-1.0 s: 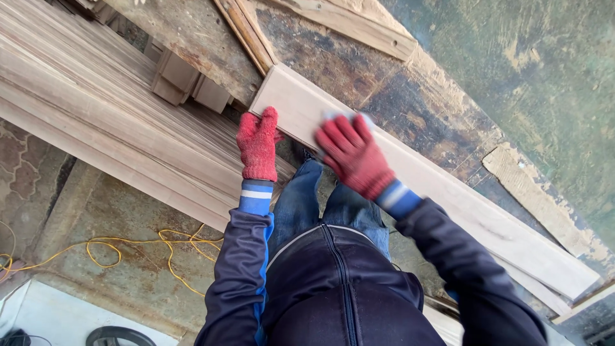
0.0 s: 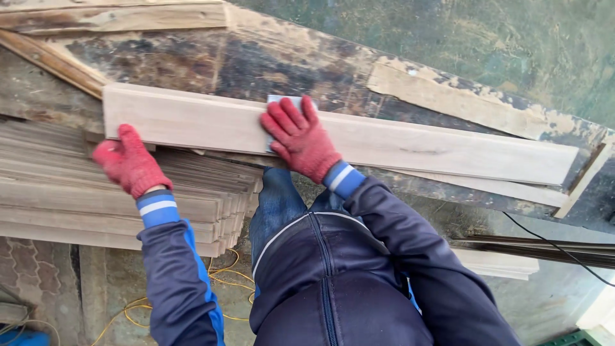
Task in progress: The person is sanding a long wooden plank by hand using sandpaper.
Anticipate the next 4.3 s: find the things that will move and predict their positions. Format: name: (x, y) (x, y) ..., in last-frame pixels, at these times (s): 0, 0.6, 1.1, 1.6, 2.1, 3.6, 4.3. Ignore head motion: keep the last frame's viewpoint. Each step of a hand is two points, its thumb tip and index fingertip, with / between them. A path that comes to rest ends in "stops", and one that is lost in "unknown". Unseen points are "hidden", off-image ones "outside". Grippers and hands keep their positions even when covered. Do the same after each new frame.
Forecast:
long pale wooden plank: (341, 136) (353, 137) (346, 136) (347, 131) (357, 129) (404, 146) (395, 120)
grey sandpaper piece: (287, 115) (420, 145) (354, 139) (381, 112) (488, 129) (604, 173) hidden
left hand: (122, 128)/(119, 143) (264, 84)/(223, 64) (265, 89)/(225, 68) (257, 87)/(215, 67) (403, 108)/(402, 74) (399, 171)/(417, 120) (388, 133)/(370, 136)
right hand: (270, 145)/(262, 112) (407, 175)/(400, 150) (347, 170)/(335, 146) (352, 137)/(358, 108) (461, 140)/(476, 118) (578, 176)/outside (545, 138)/(572, 130)

